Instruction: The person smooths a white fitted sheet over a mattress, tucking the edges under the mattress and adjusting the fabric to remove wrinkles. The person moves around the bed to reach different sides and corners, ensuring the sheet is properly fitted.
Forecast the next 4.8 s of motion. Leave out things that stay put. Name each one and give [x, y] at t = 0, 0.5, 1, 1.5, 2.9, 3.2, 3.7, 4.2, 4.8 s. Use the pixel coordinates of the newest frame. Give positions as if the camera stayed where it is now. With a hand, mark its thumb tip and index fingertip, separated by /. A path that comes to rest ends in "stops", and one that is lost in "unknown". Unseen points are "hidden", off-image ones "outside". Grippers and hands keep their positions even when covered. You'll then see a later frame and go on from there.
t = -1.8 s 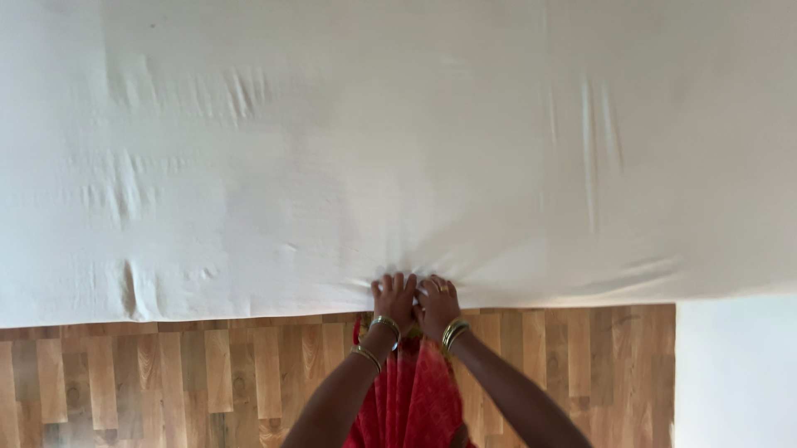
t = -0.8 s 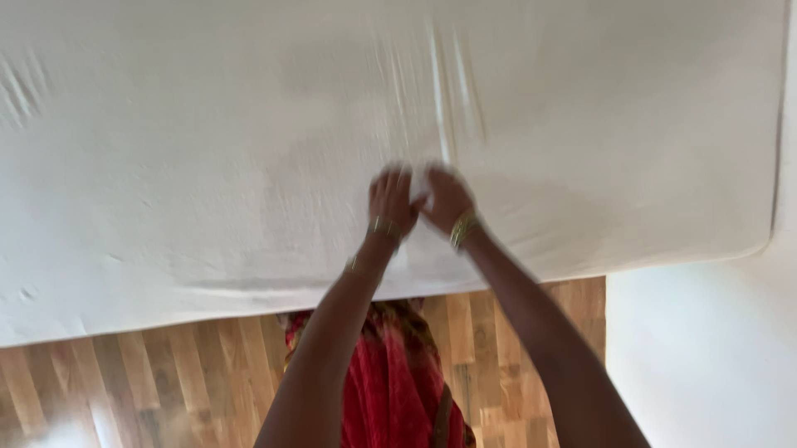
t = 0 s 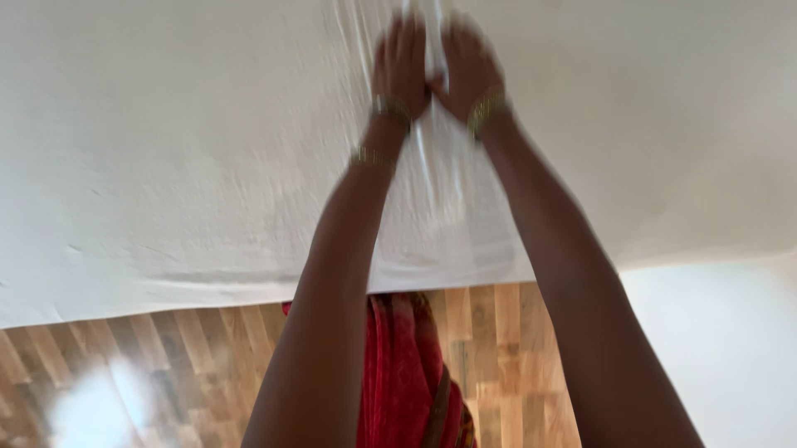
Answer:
white fitted sheet: [342, 143] [383, 134] [379, 130] [362, 146] [369, 167] [403, 181] [382, 176] [358, 195] [385, 200]
left hand: [438, 82]/[417, 36] [431, 282]/[429, 249] [427, 238]/[424, 208] [403, 293]/[407, 264] [401, 215]/[382, 184] [399, 203]/[377, 172] [370, 194]/[350, 177] [332, 232]/[299, 227] [432, 259]/[433, 246]
right hand: [432, 85]/[446, 47] [423, 283]/[436, 249] [420, 247]/[441, 206] [411, 293]/[426, 261] [460, 211]/[468, 192] [458, 206]/[467, 185] [473, 194]/[480, 178] [476, 206]/[487, 190] [474, 252]/[459, 242]

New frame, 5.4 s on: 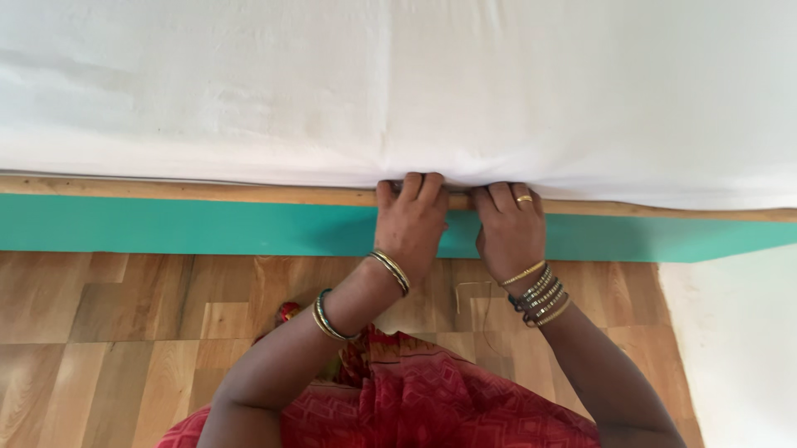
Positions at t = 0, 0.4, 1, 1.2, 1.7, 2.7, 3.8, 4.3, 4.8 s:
white fitted sheet: [411, 92] [431, 95] [452, 102] [455, 103] [473, 94] [430, 51] outside outside outside
left hand: [442, 226]/[438, 191] [498, 257]/[492, 217] [533, 230]/[560, 185] [539, 239]/[561, 186] [540, 242]/[547, 193] [538, 233]/[538, 204] [311, 208]/[299, 179] [273, 202]/[272, 183] [178, 127]/[128, 120]
right hand: [490, 211]/[476, 186] [576, 209]/[565, 191] [620, 224]/[615, 202] [605, 229]/[607, 197] [588, 214]/[582, 194] [574, 223]/[568, 195] [325, 221]/[321, 181] [328, 244]/[322, 204] [339, 110]/[331, 49]

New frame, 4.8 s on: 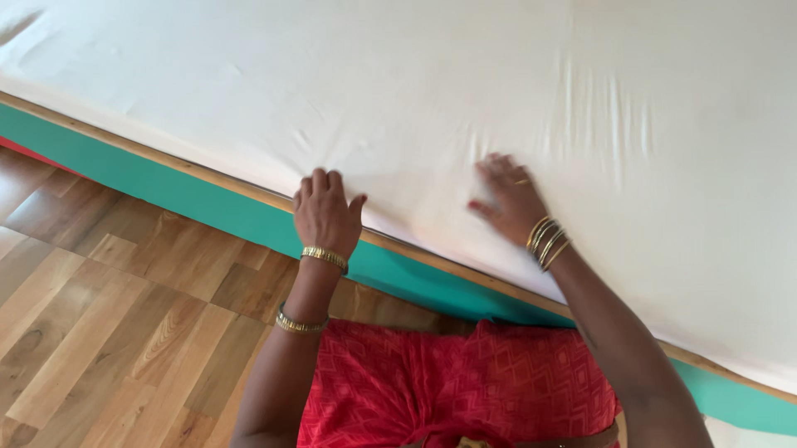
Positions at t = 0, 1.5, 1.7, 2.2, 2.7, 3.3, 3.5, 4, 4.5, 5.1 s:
white fitted sheet: [467, 131] [517, 136] [525, 136] [501, 141] [506, 134] [514, 126] [525, 141] [513, 178] [513, 194] [496, 188]
left hand: [368, 193]/[338, 179] [501, 98]/[511, 110] [500, 99]/[503, 108] [487, 98]/[494, 101] [492, 93]/[491, 98] [514, 149]/[491, 114] [509, 156]/[494, 124] [463, 255]/[476, 220] [479, 289]/[485, 265] [474, 303]/[484, 265]
right hand: [470, 206]/[479, 164] [522, 219]/[520, 165] [540, 321]/[506, 268] [535, 82]/[565, 60] [503, 272]/[480, 227] [509, 226]/[504, 176] [506, 249]/[498, 190] [476, 327]/[475, 298] [524, 299]/[532, 278] [503, 313]/[525, 279]

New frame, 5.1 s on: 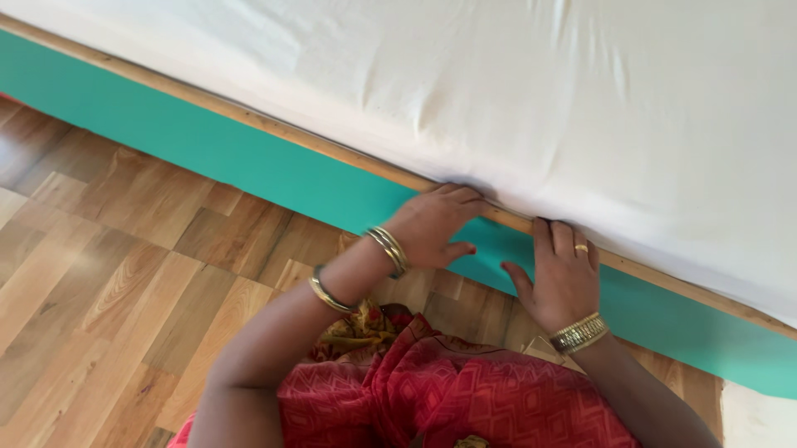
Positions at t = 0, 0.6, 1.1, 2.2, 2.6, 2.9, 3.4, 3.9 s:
white fitted sheet: [504, 106] [500, 80] [506, 85] [590, 157] [597, 145] [593, 139] [610, 133] [518, 124]
left hand: [471, 247]/[485, 202] [344, 108]/[335, 75] [414, 197]/[403, 178] [505, 286]/[533, 241] [539, 313]/[545, 250] [605, 320]/[615, 275] [570, 156]/[566, 121] [514, 92]/[499, 39]
right hand: [504, 261]/[533, 222] [362, 258]/[342, 207] [440, 228]/[459, 184] [527, 280]/[554, 262] [670, 293]/[666, 291] [667, 295]/[677, 298] [655, 231]/[669, 220] [560, 143]/[570, 90]

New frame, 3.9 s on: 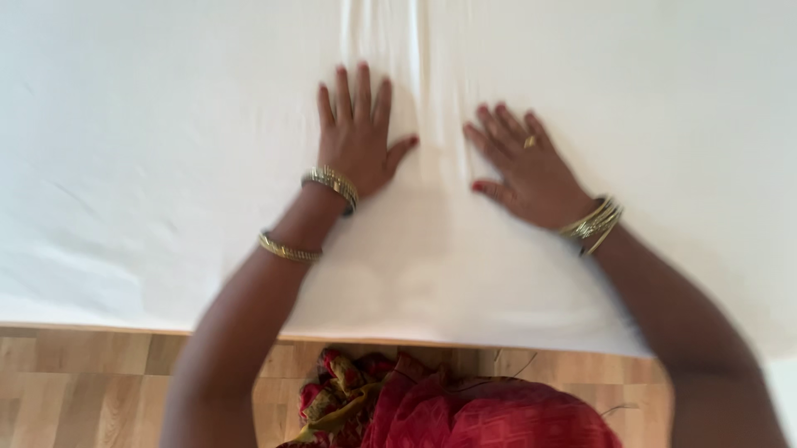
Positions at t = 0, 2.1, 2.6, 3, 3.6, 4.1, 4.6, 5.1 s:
white fitted sheet: [430, 168] [368, 226] [364, 226] outside hidden hidden hidden hidden
left hand: [417, 132]/[384, 75] [391, 203]/[382, 144] [371, 415]/[390, 389] [752, 221]/[772, 51] unknown
right hand: [476, 183]/[473, 122] [405, 186]/[424, 136] [391, 391]/[387, 352] outside outside outside outside outside

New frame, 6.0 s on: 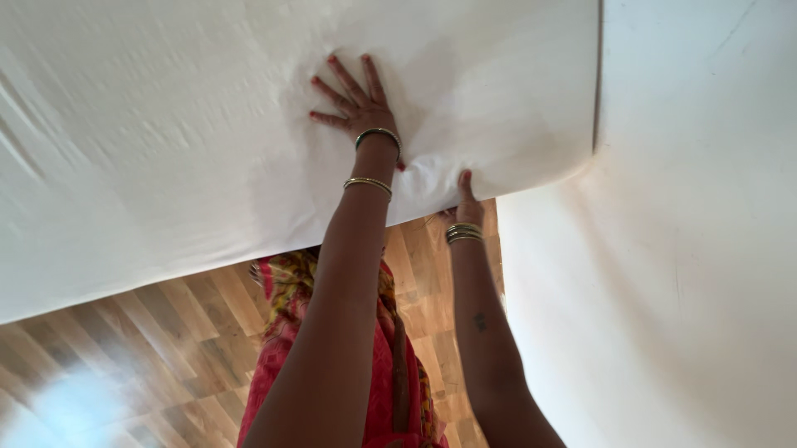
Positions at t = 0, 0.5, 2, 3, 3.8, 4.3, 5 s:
white fitted sheet: [274, 124] [267, 137] outside outside outside outside outside
left hand: [391, 148]/[358, 50] [369, 137]/[349, 50] outside outside outside outside outside
right hand: [468, 171]/[458, 178] [460, 173]/[461, 177] outside outside outside [2, 300]/outside outside

